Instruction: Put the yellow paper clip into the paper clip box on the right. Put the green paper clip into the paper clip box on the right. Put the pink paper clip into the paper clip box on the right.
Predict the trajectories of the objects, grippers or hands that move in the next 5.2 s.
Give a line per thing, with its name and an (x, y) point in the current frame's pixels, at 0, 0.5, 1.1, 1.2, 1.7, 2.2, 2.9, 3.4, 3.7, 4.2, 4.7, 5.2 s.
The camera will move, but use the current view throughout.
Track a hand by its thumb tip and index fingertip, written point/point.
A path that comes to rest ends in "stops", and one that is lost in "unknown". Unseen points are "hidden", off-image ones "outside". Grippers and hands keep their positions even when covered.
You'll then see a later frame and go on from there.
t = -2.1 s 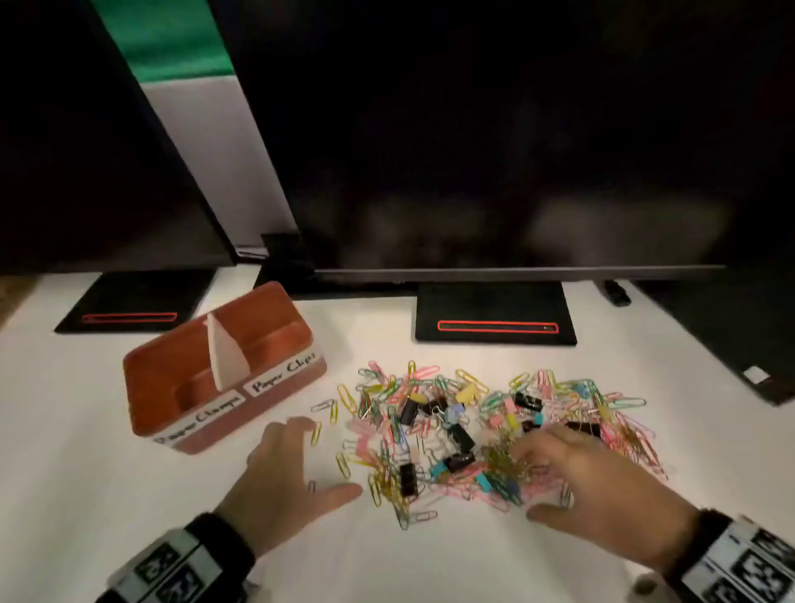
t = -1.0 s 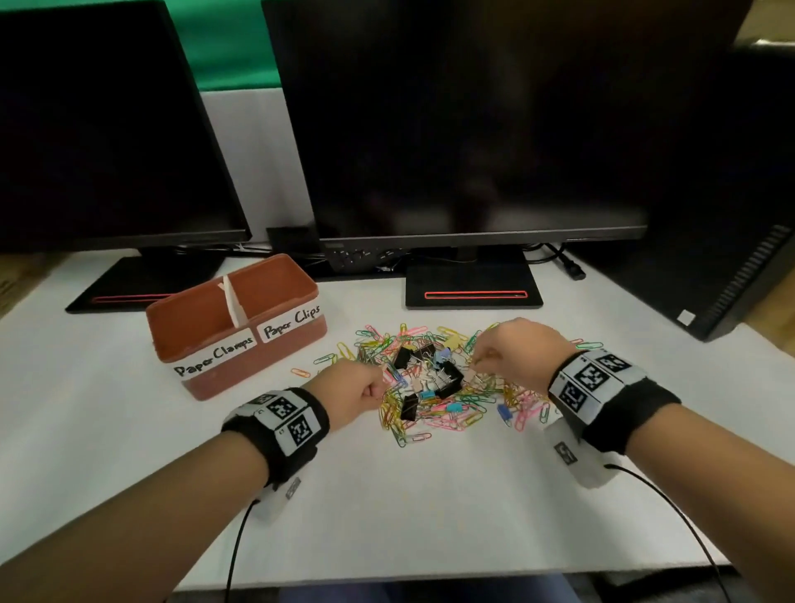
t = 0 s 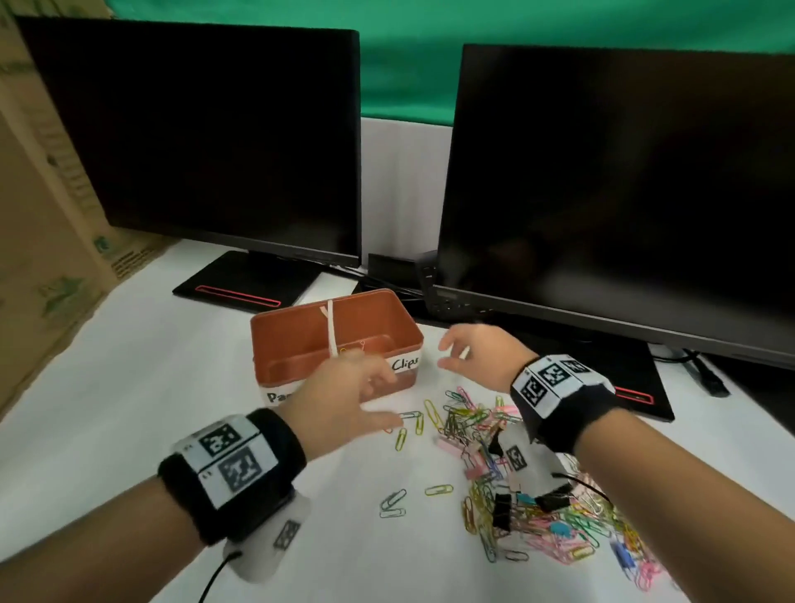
yellow paper clip: (358, 333) (348, 356) (348, 356) (348, 356) hidden hidden hidden hidden hidden hidden hidden hidden
yellow paper clip: (434, 414) (434, 414) (439, 406) (425, 383) (373, 329) hidden hidden hidden hidden hidden hidden hidden
green paper clip: hidden hidden hidden hidden hidden hidden (465, 434) (467, 413) (407, 304) hidden hidden hidden
left hand: (410, 420)/(405, 376) (404, 483)/(403, 423) (404, 443)/(394, 437) (402, 434)/(393, 432) (358, 323)/(352, 307) (455, 494)/(438, 413) (422, 431)/(424, 423) (418, 429)/(423, 435) (390, 318)/(391, 312) (438, 410)/(454, 389) (450, 436)/(455, 434) (448, 429)/(442, 430)
right hand: (438, 361)/(439, 350) (434, 433)/(440, 398) (448, 404)/(441, 396) (445, 386)/(437, 379) (359, 296)/(366, 286) (480, 414)/(473, 387) (481, 451)/(470, 424) (472, 424)/(472, 412) (414, 322)/(414, 311) (466, 399)/(462, 380) (488, 475)/(485, 446) (494, 465)/(496, 451)

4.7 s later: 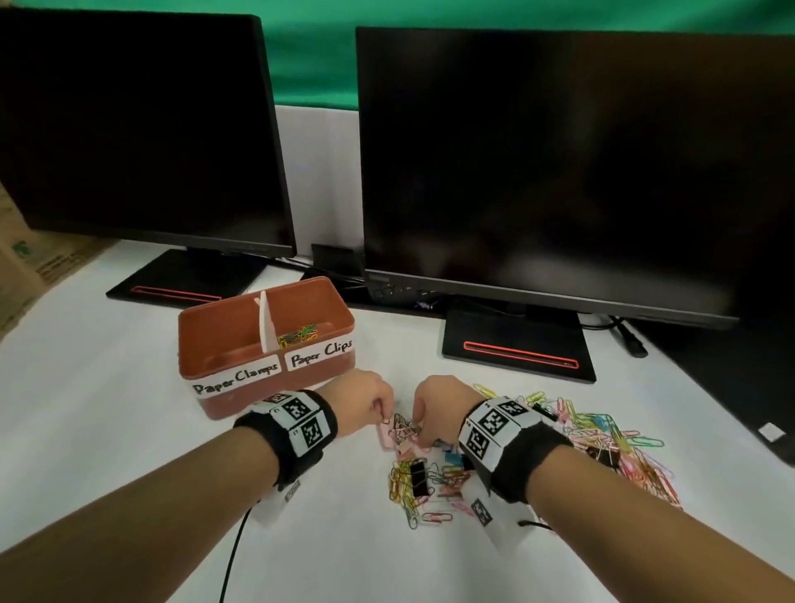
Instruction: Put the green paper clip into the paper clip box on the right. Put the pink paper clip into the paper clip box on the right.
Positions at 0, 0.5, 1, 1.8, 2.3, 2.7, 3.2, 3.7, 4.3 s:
pink paper clip: hidden hidden hidden (334, 305) (313, 334) hidden hidden hidden hidden
large pink binder clip: (385, 435) (385, 435) (385, 435) (385, 435) (385, 435) (363, 415) (345, 406) stops
left hand: (383, 413)/(390, 411) (378, 406)/(373, 407) (413, 484)/(401, 469) (308, 301)/(304, 301) (377, 413)/(376, 381) (363, 414)/(365, 404) (402, 498)/(410, 454) (390, 470)/(388, 467) (380, 454)/(380, 454)
right hand: (419, 446)/(419, 420) (425, 436)/(429, 424) (409, 444)/(420, 431) (341, 309)/(344, 307) (396, 404)/(400, 388) (401, 443)/(397, 433) (394, 431)/(393, 407) (403, 435)/(395, 429) (421, 424)/(416, 415)

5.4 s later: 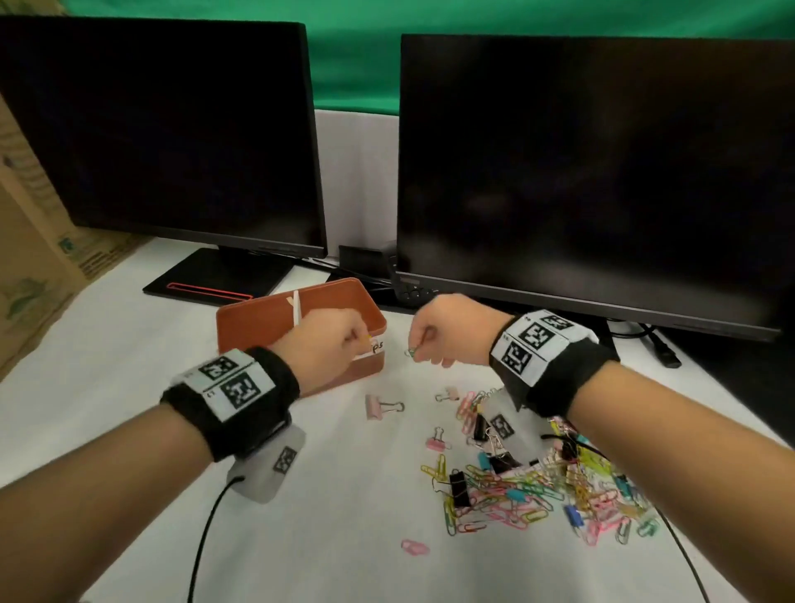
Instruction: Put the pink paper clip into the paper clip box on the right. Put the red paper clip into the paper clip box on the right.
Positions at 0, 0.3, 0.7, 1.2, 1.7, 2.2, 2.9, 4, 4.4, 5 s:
green paper clip: (411, 352) (329, 304) hidden hidden hidden hidden hidden hidden hidden hidden
pink paper clip: (414, 547) (414, 547) (414, 547) (339, 596) (360, 538) (390, 487) (399, 487) hidden hidden hidden
black binder clip: (460, 490) (460, 490) (460, 490) (460, 490) (460, 490) (460, 490) (460, 490) (423, 430) (423, 416) (423, 416)
bunch of pink and white paper clips: hidden hidden hidden hidden hidden hidden (499, 455) hidden hidden (483, 443)
left hand: (371, 336)/(370, 342) (314, 311)/(308, 297) (363, 418)/(350, 399) (363, 582)/(352, 562) (377, 523)/(339, 520) (400, 498)/(397, 465) (405, 483)/(398, 481) (415, 440)/(410, 437) (399, 400)/(413, 380) (419, 481)/(413, 469)
right hand: (413, 350)/(412, 350) (325, 309)/(328, 301) (382, 358)/(378, 347) (492, 518)/(477, 470) (484, 473)/(483, 462) (495, 466)/(488, 453) (502, 460)/(490, 449) (496, 452)/(485, 450) (492, 449)/(479, 446) (486, 449)/(477, 446)

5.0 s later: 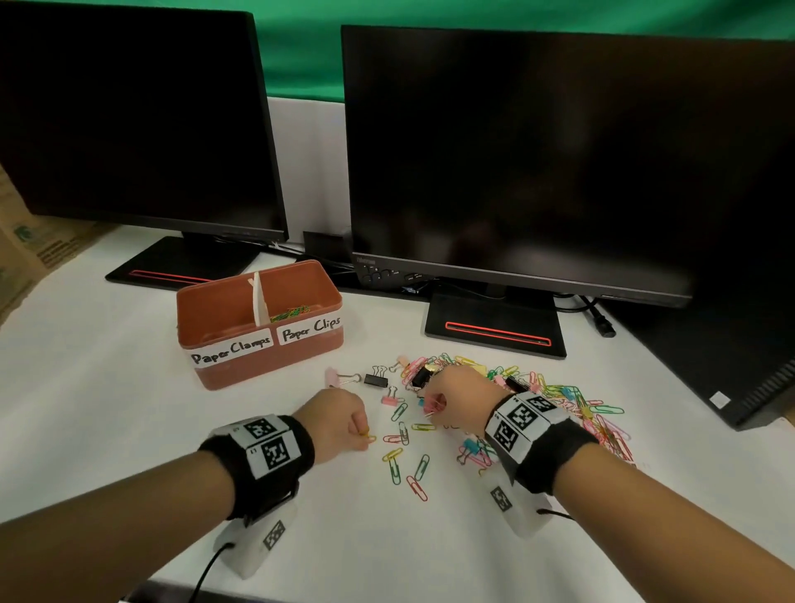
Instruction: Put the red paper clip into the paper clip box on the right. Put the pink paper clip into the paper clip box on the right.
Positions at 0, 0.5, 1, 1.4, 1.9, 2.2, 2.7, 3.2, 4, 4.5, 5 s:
yellow paper clip: (368, 439) (400, 427) (390, 419) hidden hidden hidden hidden hidden hidden hidden hidden
bunch of pink and white paper clips: (431, 405) (435, 411) (421, 424) (431, 424) (305, 268) hidden hidden hidden hidden hidden hidden
green paper clip: (394, 470) (394, 470) (394, 470) (394, 470) (394, 470) (394, 470) (394, 470) (394, 470) (394, 470) (399, 472) (420, 487)
green paper clip: (421, 468) (421, 468) (421, 468) (421, 468) (421, 468) (421, 468) (421, 468) (421, 468) (421, 468) (426, 470) (490, 441)
left hand: (372, 441)/(367, 431) (408, 439)/(410, 421) (399, 421)/(401, 407) (372, 424)/(388, 407) (284, 280)/(281, 275) (292, 299)/(292, 280) (391, 435)/(399, 413) (378, 412)/(388, 408) (383, 433)/(388, 431) (401, 463)/(402, 459) (420, 487)/(437, 476)
right hand: (433, 410)/(427, 408) (433, 418)/(427, 413) (423, 427)/(425, 425) (436, 424)/(434, 424) (311, 274)/(313, 275) (300, 283)/(300, 271) (394, 401)/(397, 396) (415, 391)/(400, 390) (409, 444)/(404, 444) (431, 459)/(418, 461) (486, 433)/(481, 432)

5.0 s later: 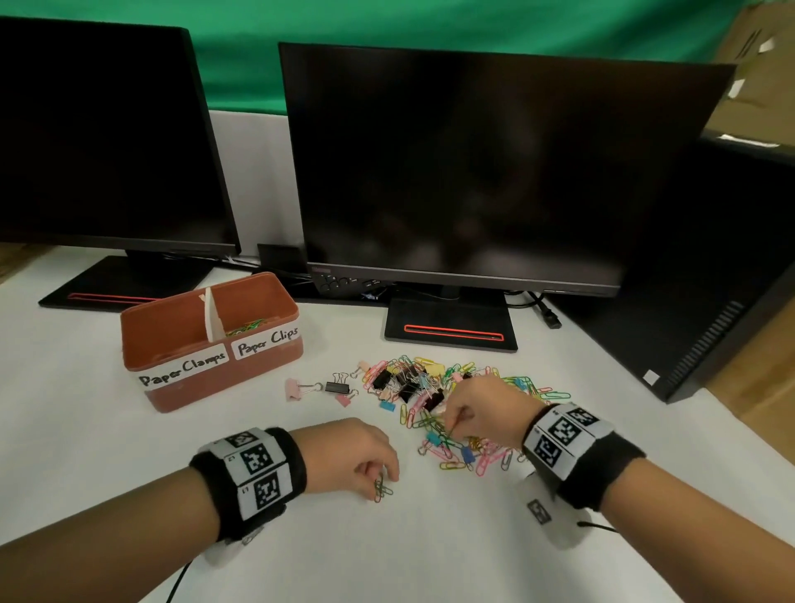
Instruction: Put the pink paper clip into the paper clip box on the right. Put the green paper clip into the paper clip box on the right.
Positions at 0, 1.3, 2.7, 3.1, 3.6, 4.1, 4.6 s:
pink paper clip: hidden (424, 439) (342, 313) hidden hidden hidden hidden
left hand: (383, 487)/(400, 475) (413, 415)/(408, 411) (289, 317)/(294, 324) (254, 306)/(256, 296) (372, 385)/(372, 387) (354, 393)/(366, 360) (359, 391)/(363, 389)
right hand: (444, 428)/(440, 427) (437, 435)/(434, 433) (348, 313)/(344, 314) (261, 301)/(263, 292) (388, 379)/(378, 372) (401, 361)/(390, 347) (402, 386)/(396, 378)

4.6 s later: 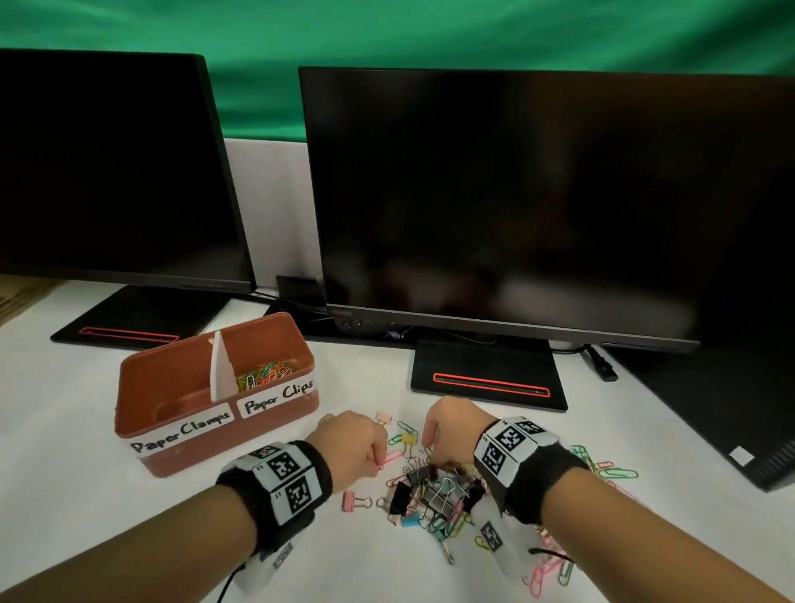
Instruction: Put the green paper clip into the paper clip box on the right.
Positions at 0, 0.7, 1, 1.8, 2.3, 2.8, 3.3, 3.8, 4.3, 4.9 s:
black binder clip: hidden (419, 478) (419, 478) (419, 478) (419, 478) (419, 478) (419, 478) (419, 478) (404, 447) (343, 410)
left hand: (380, 461)/(385, 458) (371, 455)/(379, 454) (375, 451)/(382, 451) (266, 356)/(270, 344) (330, 475)/(318, 476) (336, 469)/(346, 478) (400, 464)/(407, 461) (385, 477)/(401, 454) (403, 431)/(399, 431) (394, 508)/(412, 479)
right hand: (431, 454)/(424, 442) (442, 469)/(436, 458) (432, 443)/(428, 436) (302, 347)/(301, 341) (386, 443)/(401, 424) (393, 430)/(397, 425) (435, 474)/(430, 459) (433, 470)/(424, 462) (439, 442)/(436, 437) (414, 429)/(415, 418)

